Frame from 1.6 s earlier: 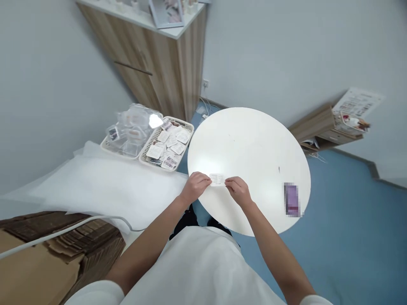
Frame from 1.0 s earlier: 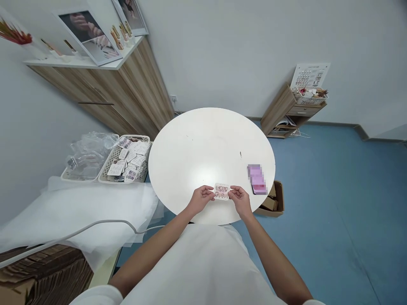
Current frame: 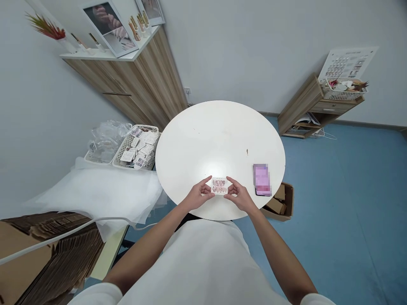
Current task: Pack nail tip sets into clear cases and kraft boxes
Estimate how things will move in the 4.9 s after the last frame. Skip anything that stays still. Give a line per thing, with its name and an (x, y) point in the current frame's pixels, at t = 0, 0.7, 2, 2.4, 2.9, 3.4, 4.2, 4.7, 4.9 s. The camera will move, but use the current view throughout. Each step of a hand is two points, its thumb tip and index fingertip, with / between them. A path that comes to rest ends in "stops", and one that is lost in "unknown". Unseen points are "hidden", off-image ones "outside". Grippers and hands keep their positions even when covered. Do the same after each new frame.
white card of pink nail tips: (219, 186) (189, 171) (166, 162) (165, 161) stops
left hand: (214, 195)/(211, 177) (182, 179)/(183, 164) (161, 169)/(162, 161) (160, 169)/(162, 160) (158, 170)/(157, 161) (155, 184)/(157, 177) (110, 180)/(109, 176) (108, 153)/(107, 152) (110, 153)/(108, 151)
right hand: (225, 197)/(226, 178) (196, 178)/(195, 164) (168, 170)/(174, 161) (167, 168)/(174, 159) (167, 170)/(173, 162) (173, 179)/(177, 173) (124, 179)/(126, 176) (107, 157)/(107, 152) (105, 156)/(104, 152)

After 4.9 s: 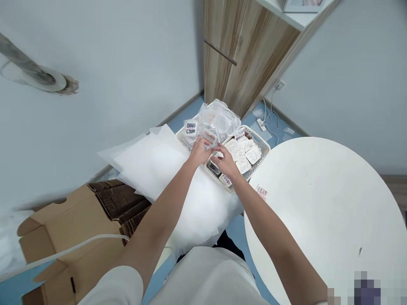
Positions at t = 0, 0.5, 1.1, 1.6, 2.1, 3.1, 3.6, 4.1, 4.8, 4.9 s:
clear hinged plastic case with tan strips: (209, 139) (212, 139) (237, 173) (314, 297) outside outside outside outside outside outside
left hand: (212, 150)/(210, 145) (206, 151)/(206, 142) (227, 175)/(225, 167) (299, 284)/(288, 268) outside outside outside outside outside outside
right hand: (213, 159)/(212, 150) (213, 157)/(214, 148) (245, 187)/(246, 178) outside/(320, 288) outside outside outside outside outside outside

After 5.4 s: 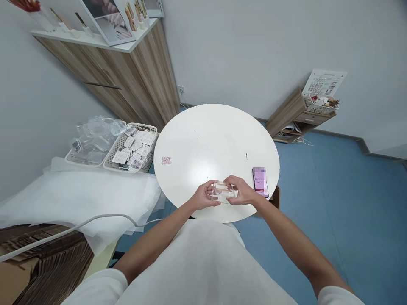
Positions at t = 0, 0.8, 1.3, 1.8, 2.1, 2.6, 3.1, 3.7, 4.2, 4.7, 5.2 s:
clear hinged plastic case with tan strips: (223, 191) (220, 183) (219, 184) (214, 186) (217, 182) (217, 179) stops
left hand: (221, 203)/(220, 181) (213, 191)/(216, 188) (210, 190)/(213, 188) (207, 191)/(208, 187) (211, 187)/(210, 184) (212, 189)/(211, 182) (212, 193)/(210, 185) (208, 193)/(205, 186) (163, 175)/(159, 167) (163, 168)/(161, 156) (164, 168)/(164, 158)
right hand: (228, 199)/(229, 191) (227, 165)/(225, 172) (232, 173)/(229, 171) (219, 200)/(221, 190) (222, 196)/(223, 187) (222, 195)/(223, 183) (223, 197)/(222, 187) (226, 194)/(228, 185) (192, 181)/(192, 175) (173, 169)/(175, 157) (173, 169)/(174, 158)

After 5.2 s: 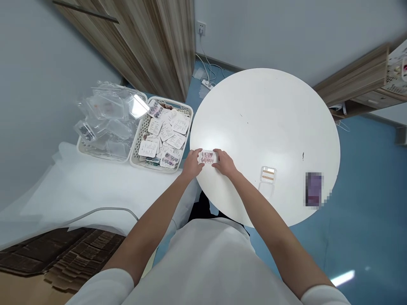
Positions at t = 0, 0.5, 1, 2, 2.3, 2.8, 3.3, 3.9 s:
white card of pink nail tips: (207, 157) (210, 160) (234, 178) (268, 192) stops
left hand: (203, 164)/(202, 150) (205, 165)/(207, 152) (230, 186)/(229, 169) (263, 200)/(266, 185) (261, 198)/(262, 183) (260, 197)/(262, 182) (259, 197)/(261, 181) (258, 195)/(253, 185)
right hand: (214, 165)/(214, 151) (217, 172)/(217, 154) (238, 188)/(240, 170) (272, 199)/(273, 186) (270, 197)/(270, 184) (270, 198)/(272, 184) (270, 200)/(274, 183) (279, 185)/(279, 174)

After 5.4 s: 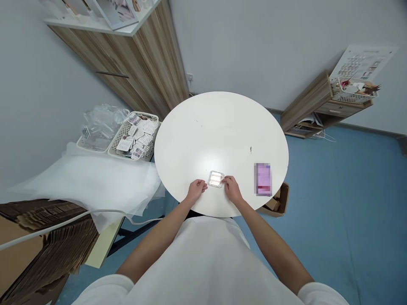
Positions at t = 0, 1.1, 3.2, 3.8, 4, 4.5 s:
white card of pink nail tips: (216, 180) (216, 178) (166, 148) stops
clear hinged plastic case with tan strips: (216, 179) (216, 177) (166, 148) stops
left hand: (204, 182)/(205, 183) (211, 188)/(211, 183) (160, 153)/(160, 147) (159, 156)/(157, 149) (156, 166)/(154, 159) (134, 203)/(133, 198)

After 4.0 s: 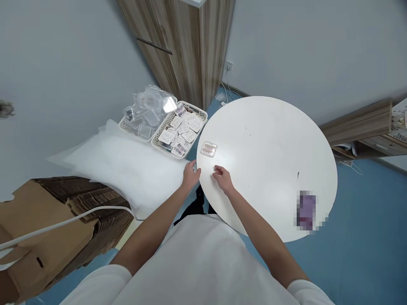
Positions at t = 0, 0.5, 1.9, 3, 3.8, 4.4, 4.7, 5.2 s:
white foam wrapping sheet: (137, 168) (137, 168) (145, 166) (184, 166) (249, 177) (251, 174) (251, 174) (252, 171)
left hand: (200, 169)/(197, 161) (179, 207)/(176, 199) (151, 195)/(149, 187) (183, 183)/(174, 173) (239, 186)/(240, 174) (239, 192)/(240, 181) (236, 201)/(240, 188) (237, 194)/(240, 180)
right hand: (214, 174)/(215, 166) (193, 200)/(190, 195) (158, 172)/(159, 165) (212, 170)/(206, 163) (272, 201)/(271, 192) (270, 186)/(270, 177) (258, 208)/(261, 196) (260, 203)/(265, 191)

